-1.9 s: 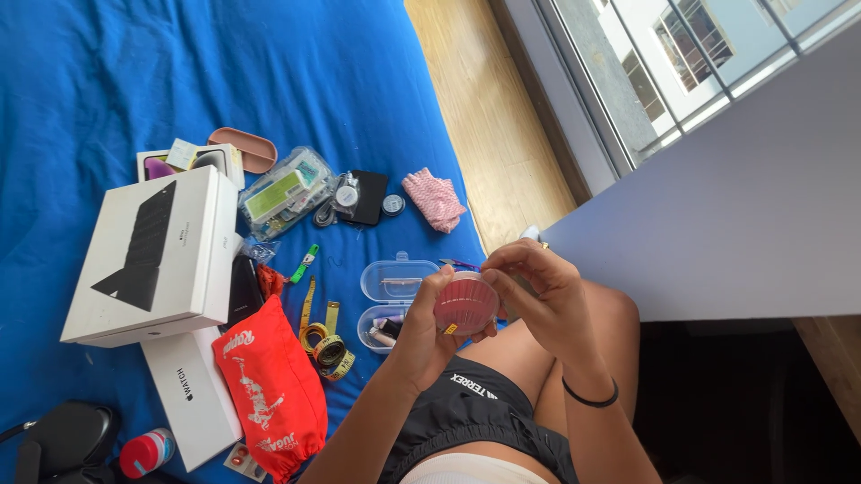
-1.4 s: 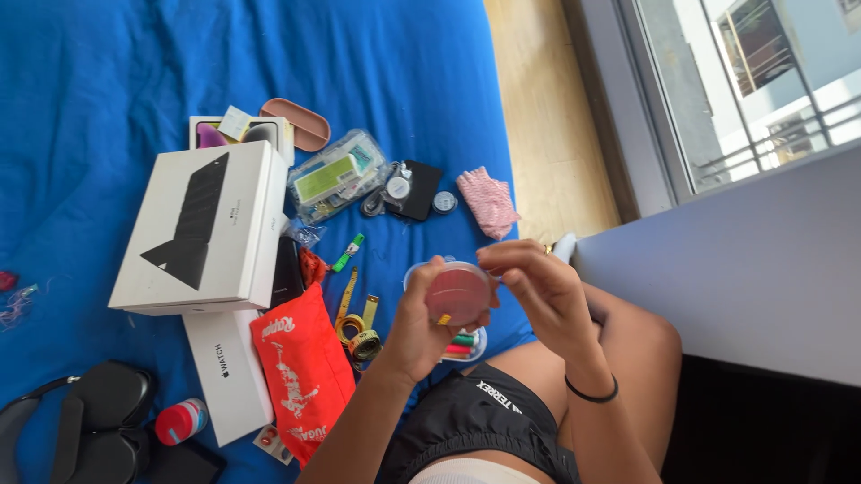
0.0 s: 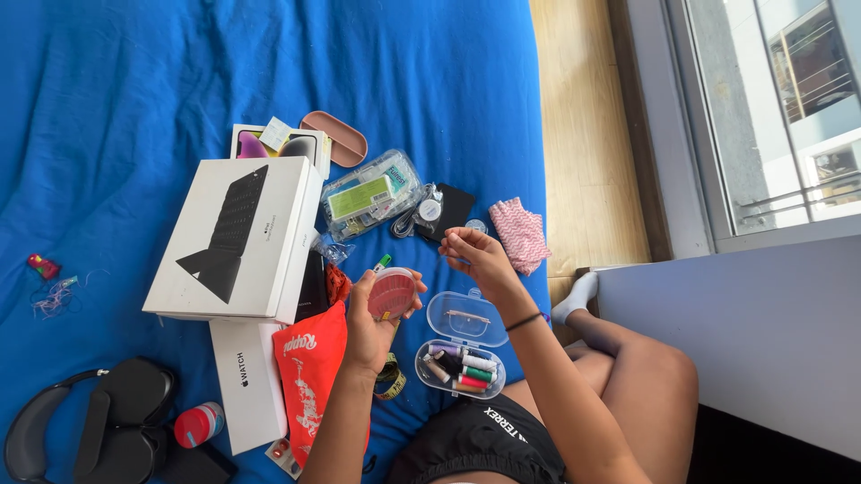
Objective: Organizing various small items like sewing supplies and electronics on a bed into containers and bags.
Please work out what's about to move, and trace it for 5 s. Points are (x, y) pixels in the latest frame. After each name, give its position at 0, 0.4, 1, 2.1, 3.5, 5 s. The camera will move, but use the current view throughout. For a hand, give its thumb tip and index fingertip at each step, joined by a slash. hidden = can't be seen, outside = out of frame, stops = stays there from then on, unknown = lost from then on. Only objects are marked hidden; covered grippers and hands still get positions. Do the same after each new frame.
round red needle case: (391, 294) (416, 306) (412, 315) (408, 315) (417, 318) (420, 317)
left hand: (368, 272)/(414, 277) (397, 286)/(439, 280) (393, 295)/(437, 285) (391, 294)/(432, 282) (402, 297)/(442, 292) (408, 293)/(447, 284)
right hand: (454, 236)/(447, 236) (456, 253)/(448, 249) (460, 262)/(454, 254) (453, 265)/(449, 258) (458, 269)/(452, 264) (464, 270)/(460, 263)

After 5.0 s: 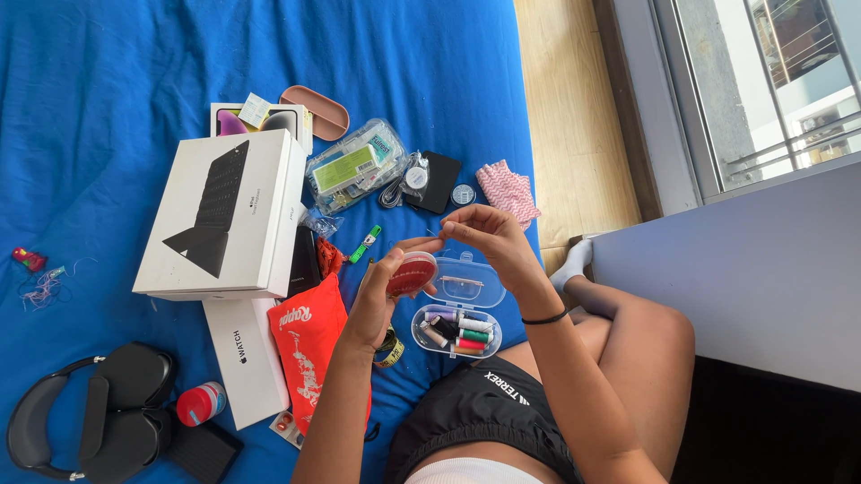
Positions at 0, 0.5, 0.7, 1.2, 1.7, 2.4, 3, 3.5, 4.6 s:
round red needle case: (410, 274) (397, 273) (397, 275) (386, 278) (477, 310) (543, 364) (544, 382) (530, 374) (461, 309)
left hand: (396, 249)/(435, 242) (385, 250)/(411, 250) (383, 253)/(407, 239) (368, 255)/(407, 245) (461, 273)/(507, 303) (528, 325)/(576, 357) (529, 343)/(579, 374) (509, 336)/(559, 363) (441, 289)/(479, 296)
right hand: (451, 228)/(447, 222) (454, 225)/(449, 220) (449, 223)/(444, 222) (444, 223)/(440, 223) (549, 278)/(535, 273) (596, 335)/(591, 332) (590, 363)/(595, 352) (579, 363)/(583, 345) (475, 302)/(479, 282)

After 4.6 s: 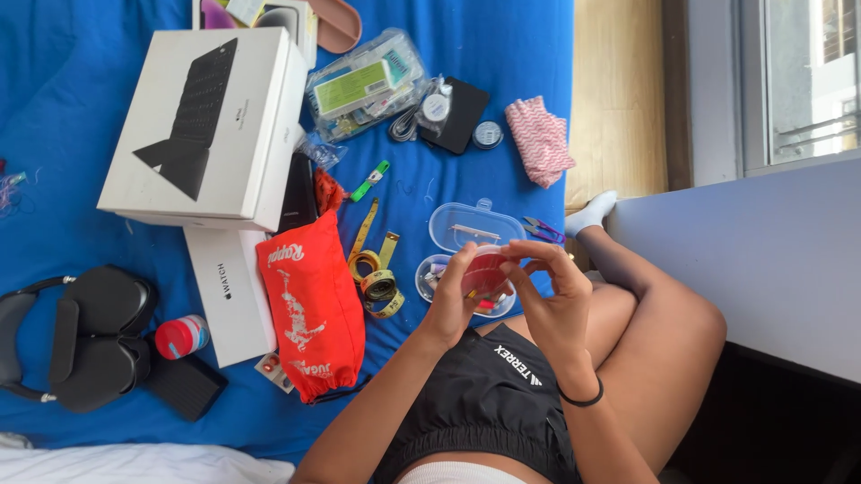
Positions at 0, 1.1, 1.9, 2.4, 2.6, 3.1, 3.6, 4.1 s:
round red needle case: (486, 273) (525, 210) (498, 222) (474, 220) (442, 217) (435, 219) (429, 210) (442, 199)
left hand: (466, 247)/(506, 261) (459, 228)/(450, 217) (486, 228)/(472, 208) (466, 223)/(455, 218) (428, 219)/(419, 216) (421, 223)/(411, 221) (416, 214)/(410, 211) (427, 202)/(428, 202)
right hand: (505, 268)/(514, 247) (545, 215)/(548, 203) (500, 228)/(520, 213) (510, 199)/(514, 193) (477, 212)/(473, 207) (467, 214)/(476, 216) (480, 223)/(472, 210) (476, 223)/(480, 219)

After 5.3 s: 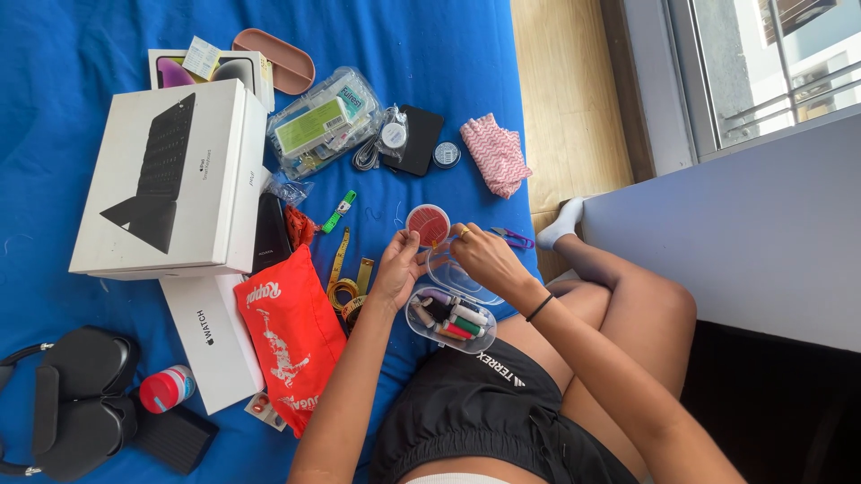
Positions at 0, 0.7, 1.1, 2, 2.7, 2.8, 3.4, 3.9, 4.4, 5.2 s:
round red needle case: (428, 226) (419, 223) (411, 221) (467, 297) (495, 322) (497, 324) (507, 331) (516, 329) (518, 331) (491, 332)
clear oval sewing box with thread spools: (457, 296) (455, 294) (444, 292) (427, 318) stops
left hand: (414, 231)/(422, 230) (406, 230)/(417, 226) (398, 228)/(407, 224) (458, 301)/(455, 277) (481, 325)/(480, 297) (482, 326)/(480, 299) (493, 333)/(492, 306) (501, 331)/(501, 303) (504, 333)/(503, 303) (478, 334)/(477, 309)
right hand: (456, 256)/(458, 254) (450, 257)/(461, 247) (449, 255)/(453, 251) (518, 259)/(507, 257) (536, 277)/(522, 277) (540, 277)/(530, 276) (533, 294)/(522, 293) (541, 293)/(544, 281) (540, 296)/(540, 287) (512, 290)/(508, 297)

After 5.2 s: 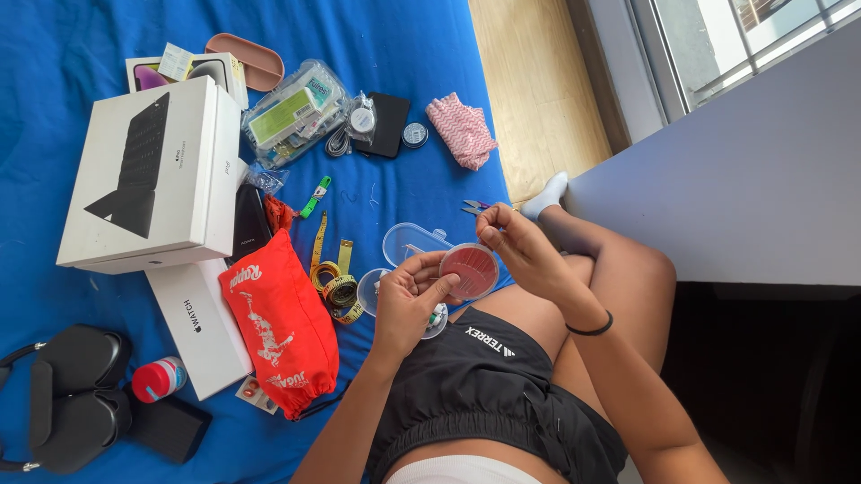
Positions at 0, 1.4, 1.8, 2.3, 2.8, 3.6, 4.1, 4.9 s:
round red needle case: (468, 272) (436, 187) (421, 179) hidden hidden (425, 190) stops
white roll in clear plastic wrap: (362, 120) (362, 120) (366, 117) (401, 178) (376, 178) (379, 197) stops
small bright green tool: (315, 196) (315, 196) (315, 196) (315, 196) (315, 196) (364, 270) (400, 322) (393, 321)
left hand: (456, 276)/(455, 255) (398, 198)/(388, 186) (379, 132)/(350, 108) (396, 192)/(394, 188) (343, 210)/(338, 202) (384, 286)/(390, 276) (347, 297)/(338, 289) (355, 300)/(348, 283)
right hand: (484, 230)/(481, 238) (446, 178)/(446, 165) (427, 188)/(425, 165) (416, 175)/(413, 163) (395, 184)/(388, 171) (411, 290)/(404, 273) (408, 317)/(405, 305) (362, 332)/(361, 269)

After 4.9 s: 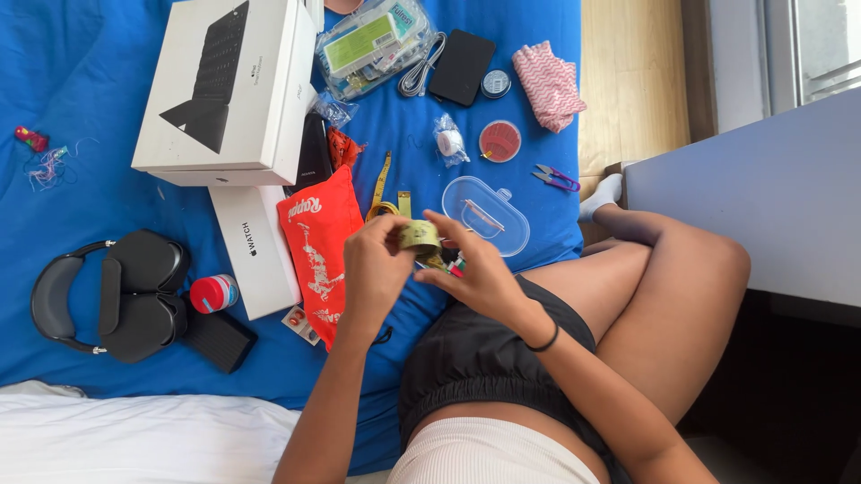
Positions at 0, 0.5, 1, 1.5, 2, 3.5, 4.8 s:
yellow-green measuring tape: (420, 238) (457, 236) (528, 234) (540, 226) (555, 247) (515, 271) (463, 253)
left hand: (414, 242)/(409, 224) (453, 246)/(459, 246) (511, 236)/(518, 245) (522, 226)/(537, 229) (540, 254)/(548, 258) (500, 284)/(504, 277) (446, 231)/(469, 230)
right hand: (418, 275)/(426, 212) (474, 274)/(460, 280) (493, 282)/(503, 259) (517, 269)/(525, 241) (555, 261)/(544, 238) (514, 242)/(493, 243) (487, 267)/(485, 254)

